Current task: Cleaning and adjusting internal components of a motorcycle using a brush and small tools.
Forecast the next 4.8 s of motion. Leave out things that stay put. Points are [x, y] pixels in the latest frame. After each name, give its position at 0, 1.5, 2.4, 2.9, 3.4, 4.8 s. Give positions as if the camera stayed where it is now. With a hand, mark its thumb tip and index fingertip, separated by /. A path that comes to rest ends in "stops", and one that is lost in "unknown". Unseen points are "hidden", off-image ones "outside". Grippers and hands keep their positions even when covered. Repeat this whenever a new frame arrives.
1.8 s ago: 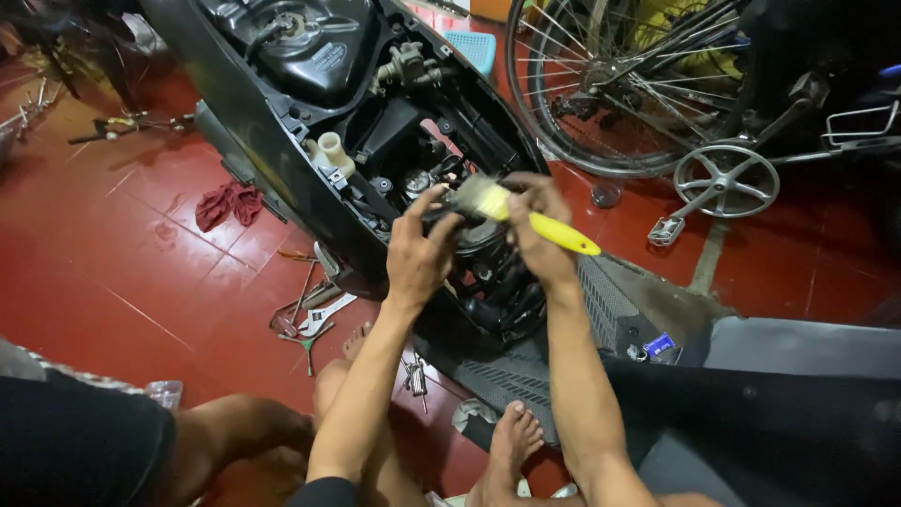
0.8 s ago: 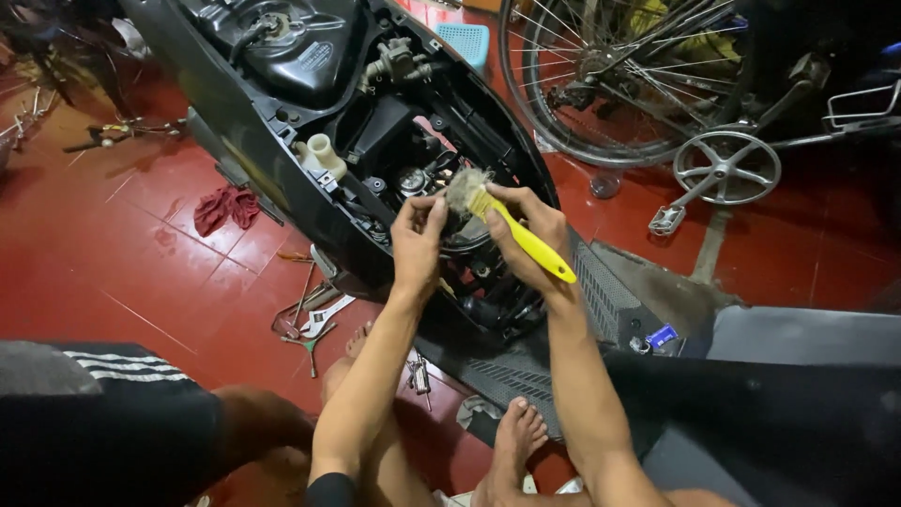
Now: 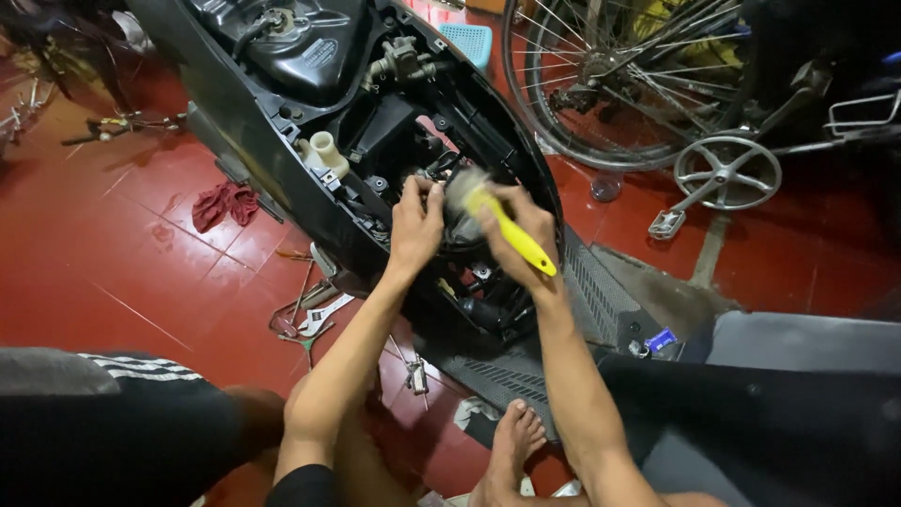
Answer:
yellow-handled paintbrush: [505, 227] [522, 215] [514, 223] [500, 235] [497, 236] [513, 220]
right hand: [484, 210]/[485, 196] [502, 194]/[501, 182] [487, 200]/[483, 193] [471, 217]/[464, 213] [470, 218]/[465, 211] [504, 195]/[500, 183]

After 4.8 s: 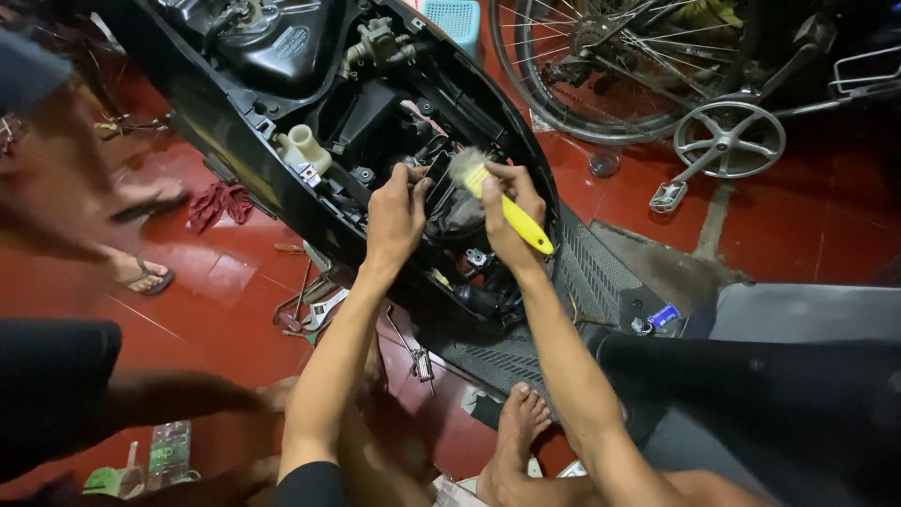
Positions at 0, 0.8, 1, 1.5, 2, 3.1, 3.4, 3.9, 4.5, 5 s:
yellow-handled paintbrush: [503, 204] [499, 217] [513, 197] [505, 220] [496, 223] [506, 221] [504, 224] [515, 203] [522, 209] [502, 193]
black plastic engine cover piece: [439, 187] [441, 179] [434, 169] [435, 165] [440, 169] [445, 178] [449, 176] [439, 181] [445, 181] [460, 187]
left hand: [426, 179]/[421, 184] [415, 170]/[418, 177] [414, 163]/[422, 170] [412, 167]/[421, 180] [417, 169]/[414, 180] [429, 181]/[421, 187] [434, 182]/[424, 187] [430, 187]/[427, 175] [422, 181]/[423, 179] [443, 190]/[445, 190]
right hand: [492, 178]/[487, 166] [473, 188]/[462, 183] [504, 173]/[494, 159] [474, 198]/[466, 186] [463, 214]/[458, 196] [467, 204]/[459, 198] [467, 206]/[459, 205] [494, 174]/[486, 171] [491, 184]/[482, 180] [474, 185]/[473, 174]

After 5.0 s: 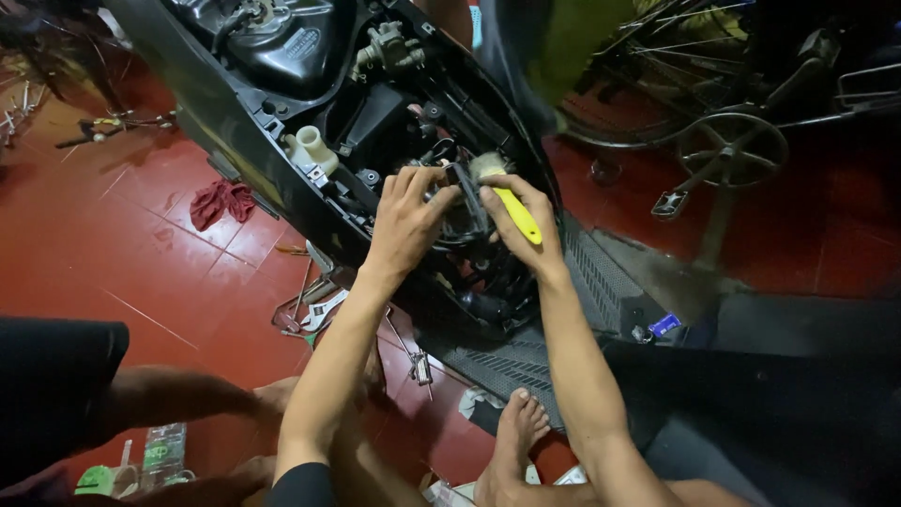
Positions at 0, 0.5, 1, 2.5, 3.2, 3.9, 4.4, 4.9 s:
yellow-handled paintbrush: [508, 199] [502, 203] [506, 208] [497, 216] [501, 224] [499, 236] [494, 228] [507, 218]
black plastic engine cover piece: [466, 192] [449, 193] [441, 190] [444, 193] [449, 195] [451, 204] [446, 188] [443, 191]
left hand: [449, 194]/[451, 194] [433, 180]/[432, 179] [432, 181]/[428, 183] [431, 185]/[424, 188] [439, 194]/[433, 192] [444, 191]/[438, 190] [433, 183]/[420, 192] [430, 179]/[428, 166]
right hand: [480, 190]/[480, 179] [478, 198]/[484, 180] [486, 193]/[478, 166] [470, 211]/[457, 195] [471, 223]/[455, 211] [471, 231]/[453, 222] [465, 219]/[453, 199] [477, 210]/[463, 189]

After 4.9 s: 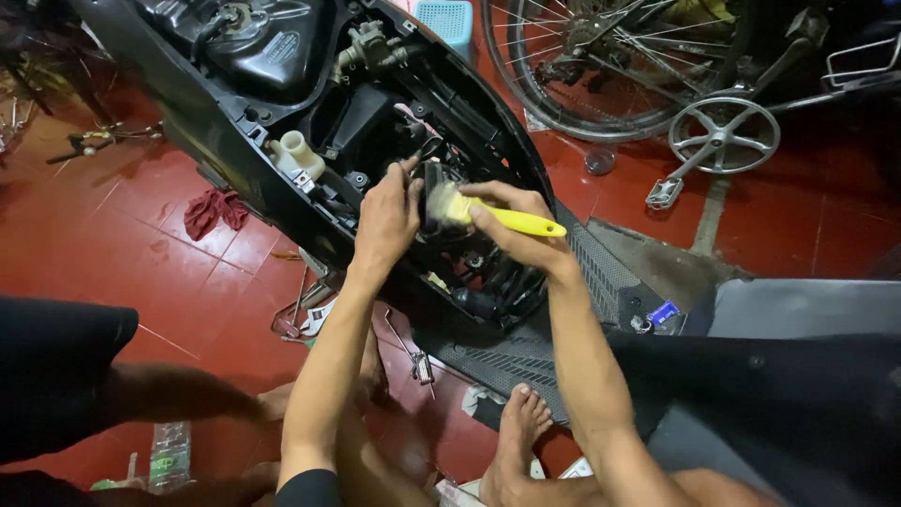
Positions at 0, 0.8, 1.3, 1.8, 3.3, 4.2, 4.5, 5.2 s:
yellow-handled paintbrush: [497, 215] [495, 238] [508, 205] [501, 213] [522, 205] [486, 201] [479, 211] [509, 203]
black plastic engine cover piece: [432, 190] [432, 195] [435, 211] [433, 212] [439, 218] [443, 194] [439, 198] [429, 181]
left hand: [418, 178]/[417, 165] [421, 182]/[415, 173] [435, 190]/[425, 193] [434, 189]/[423, 194] [441, 200]/[429, 205] [437, 187]/[425, 189] [432, 187]/[423, 193] [427, 185]/[417, 188]
right hand: [466, 208]/[452, 187] [458, 232]/[443, 224] [476, 194]/[465, 173] [471, 203]/[460, 184] [491, 190]/[477, 180] [444, 204]/[457, 187] [445, 216]/[451, 200] [479, 188]/[474, 170]

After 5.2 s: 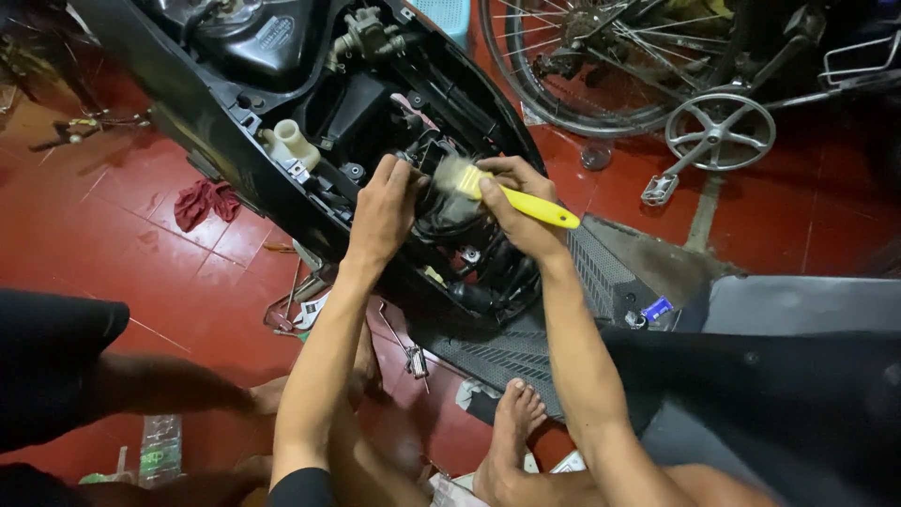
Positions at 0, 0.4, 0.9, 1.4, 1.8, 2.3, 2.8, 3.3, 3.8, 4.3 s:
yellow-handled paintbrush: [508, 196] [504, 194] [485, 220] [514, 188] [538, 177] [507, 217] [514, 218] [516, 199] [516, 177] [497, 205]
black plastic engine cover piece: [427, 173] [429, 171] [434, 173] [430, 171] [445, 176] [428, 178] [439, 195] [434, 201] [449, 203] [435, 183]
left hand: [425, 177]/[414, 179] [425, 176]/[416, 179] [421, 178]/[411, 182] [424, 176]/[411, 183] [431, 176]/[421, 183] [418, 175]/[412, 180] [432, 187]/[435, 185] [434, 187]/[433, 186] [446, 198]/[450, 194] [424, 177]/[423, 166]
right hand: [478, 180]/[473, 162] [476, 182]/[474, 163] [456, 206]/[448, 196] [490, 168]/[483, 155] [524, 151]/[516, 139] [474, 208]/[463, 194] [473, 216]/[463, 198] [483, 193]/[478, 170] [488, 165]/[486, 152] [465, 206]/[458, 192]

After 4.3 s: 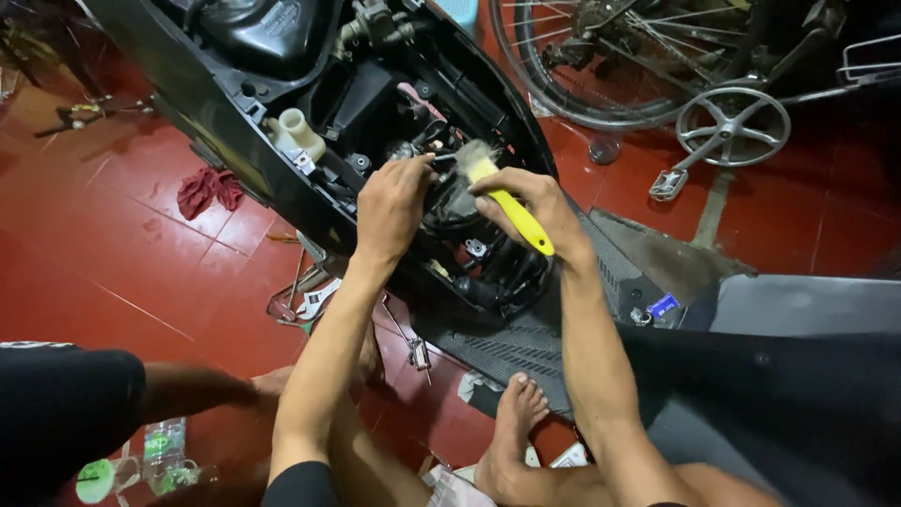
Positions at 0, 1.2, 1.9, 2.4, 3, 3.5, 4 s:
yellow-handled paintbrush: [507, 201] [523, 186] [516, 209] [516, 223] [541, 191] [532, 197] [521, 198]
left hand: [432, 171]/[431, 160] [440, 171]/[433, 176] [442, 173]/[434, 175] [445, 174]/[437, 178] [456, 191]/[446, 192] [451, 184]/[433, 186] [443, 178]/[429, 181]
right hand: [474, 202]/[467, 188] [483, 176]/[479, 169] [474, 213]/[465, 188] [474, 229]/[465, 219] [501, 180]/[485, 166] [491, 186]/[481, 172] [475, 192]/[472, 172]

